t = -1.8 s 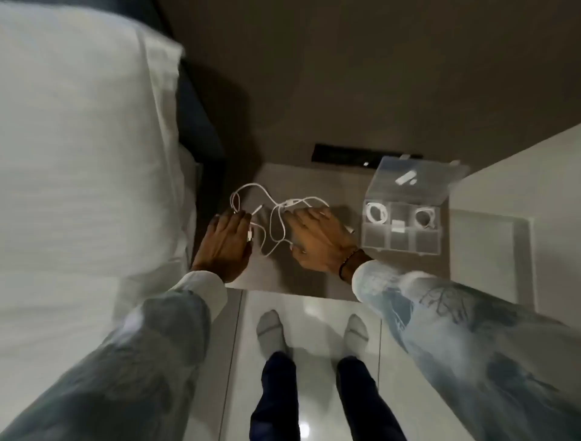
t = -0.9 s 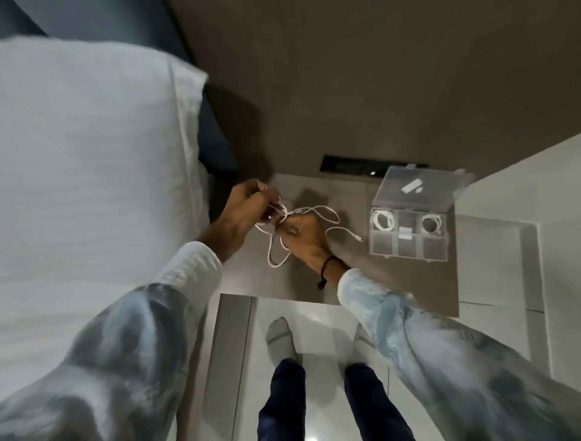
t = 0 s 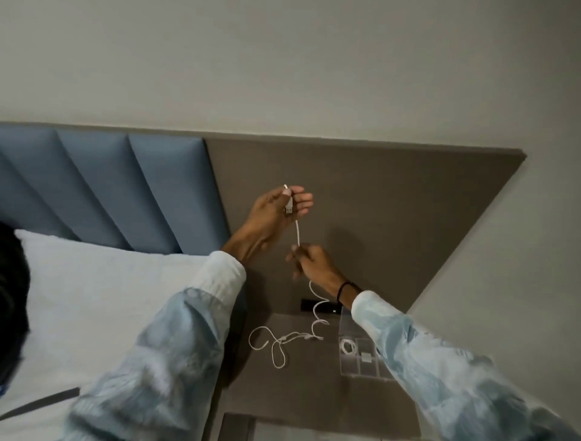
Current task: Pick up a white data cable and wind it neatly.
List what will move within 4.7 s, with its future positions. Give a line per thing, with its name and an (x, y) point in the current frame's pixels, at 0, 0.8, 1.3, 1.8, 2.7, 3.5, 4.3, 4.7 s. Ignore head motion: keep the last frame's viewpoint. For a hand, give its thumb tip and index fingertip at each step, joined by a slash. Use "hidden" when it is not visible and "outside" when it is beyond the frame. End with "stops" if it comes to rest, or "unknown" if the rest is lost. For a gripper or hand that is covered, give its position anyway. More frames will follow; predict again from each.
white data cable: (304, 259) (318, 249) (326, 251) (307, 237) (296, 220) (296, 223) (301, 252) (314, 247)
left hand: (289, 191)/(304, 194) (295, 207)/(298, 209) (298, 238)/(298, 252) (283, 192)/(297, 191) (285, 193)/(300, 197) (285, 198)/(303, 205) (292, 215)/(293, 246) (314, 235)/(314, 238)
right hand: (294, 246)/(288, 261) (312, 234)/(306, 249) (316, 239)/(318, 242) (311, 247)/(304, 254) (309, 248)/(308, 255) (304, 251)/(306, 262) (306, 235)/(310, 239) (324, 232)/(325, 235)

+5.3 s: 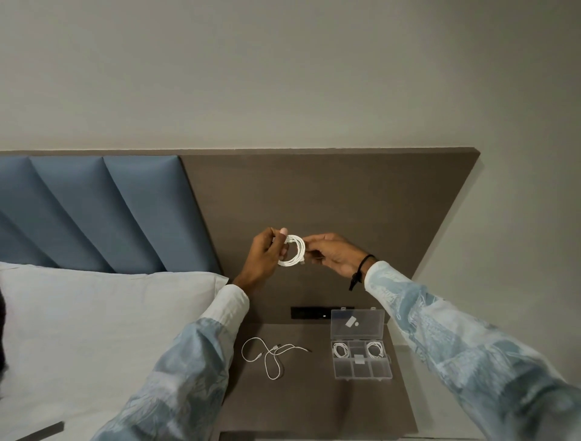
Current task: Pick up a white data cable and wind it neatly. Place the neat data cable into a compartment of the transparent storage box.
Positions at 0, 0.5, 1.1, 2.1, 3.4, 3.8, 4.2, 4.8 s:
white data cable: (290, 250) (288, 255) (278, 254) (311, 281) (345, 371) stops
left hand: (284, 229)/(284, 245) (285, 235)/(281, 245) (269, 236)/(269, 248) (303, 279)/(300, 277) (338, 363)/(339, 367) (337, 368)/(337, 367) (337, 366)/(336, 365) (268, 352)/(270, 348)
right hand: (302, 247)/(295, 245) (297, 251)/(295, 252) (290, 243)/(293, 240) (317, 282)/(320, 278) (352, 367)/(352, 367) (355, 371)/(353, 370) (352, 367)/(350, 371) (276, 362)/(276, 362)

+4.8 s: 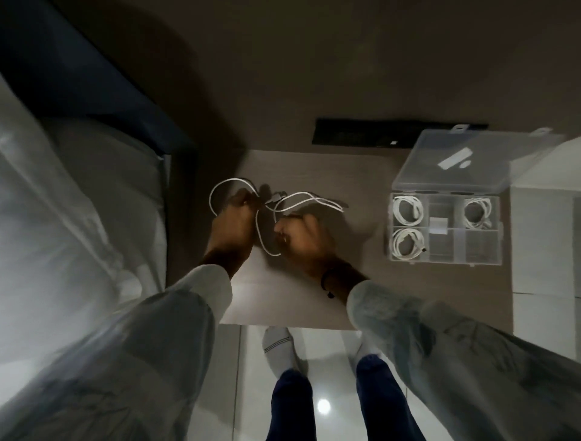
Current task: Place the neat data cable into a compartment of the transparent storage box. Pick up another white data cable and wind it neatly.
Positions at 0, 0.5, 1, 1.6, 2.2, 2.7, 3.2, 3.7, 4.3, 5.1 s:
white data cable: (272, 206) (273, 210) (330, 197) hidden hidden hidden hidden hidden hidden hidden
left hand: (258, 213)/(262, 203) (242, 231)/(249, 220) (266, 180)/(272, 217) unknown
right hand: (276, 233)/(276, 229) (288, 257)/(288, 257) (402, 150)/(392, 166) unknown

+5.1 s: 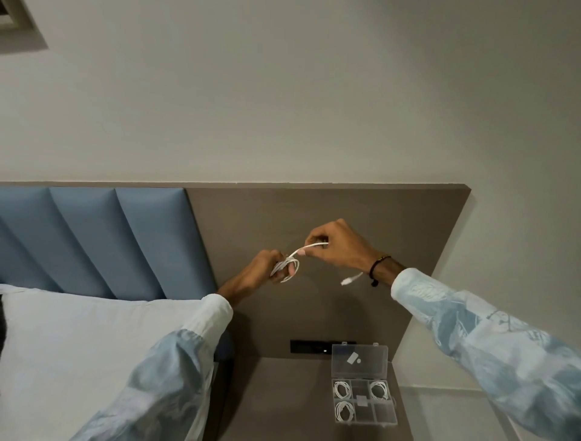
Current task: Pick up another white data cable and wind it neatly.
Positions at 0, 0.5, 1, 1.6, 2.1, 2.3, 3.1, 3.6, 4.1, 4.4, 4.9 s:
white data cable: (289, 266) (283, 245) (296, 271) (293, 277) (304, 270) (308, 270) (311, 272) (308, 268) (310, 266) (309, 264) (290, 259)
left hand: (281, 257)/(291, 276) (278, 227)/(291, 227) (292, 240)/(307, 273) (289, 238)/(295, 278) (299, 240)/(298, 259) (305, 250)/(301, 257) (305, 266)/(306, 263) (304, 259)/(303, 253) (304, 256)/(305, 249) (302, 256)/(301, 249) (284, 249)/(285, 246)
right hand: (300, 250)/(307, 250) (291, 275)/(298, 283) (297, 264)/(298, 262) (299, 272)/(300, 266) (308, 263)/(311, 263) (314, 263)/(318, 262) (321, 257)/(321, 253) (319, 265)/(311, 258) (310, 258)/(308, 254) (303, 260)/(300, 257) (304, 269)/(309, 269)

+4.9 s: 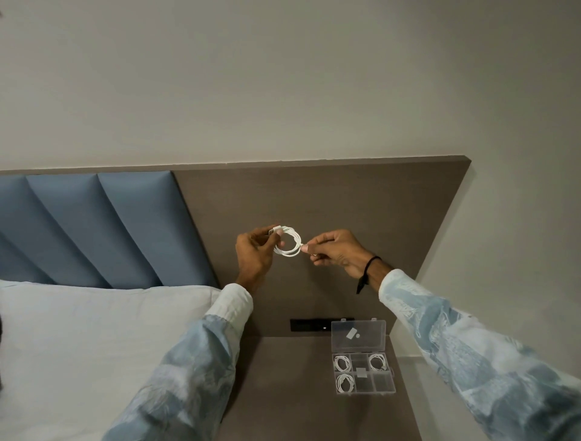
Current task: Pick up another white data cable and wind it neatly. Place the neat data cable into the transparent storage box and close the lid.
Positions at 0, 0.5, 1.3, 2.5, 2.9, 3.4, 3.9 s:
white data cable: (287, 241) (306, 258) (370, 339) (385, 379) stops
transparent storage box lid: (359, 336) (359, 336) (359, 336) (359, 336) (359, 336) (362, 343) (363, 370)
left hand: (280, 231)/(281, 228) (302, 250)/(299, 245) (365, 340)/(362, 334) (379, 374)/(373, 376) (370, 364)/(368, 367) (326, 332)/(336, 342) (344, 398)/(349, 375)
right hand: (302, 250)/(307, 250) (312, 260)/(313, 255) (379, 342)/(379, 338) (390, 377)/(395, 377) (391, 369)/(396, 374) (394, 336)/(389, 340) (386, 395)/(387, 388)

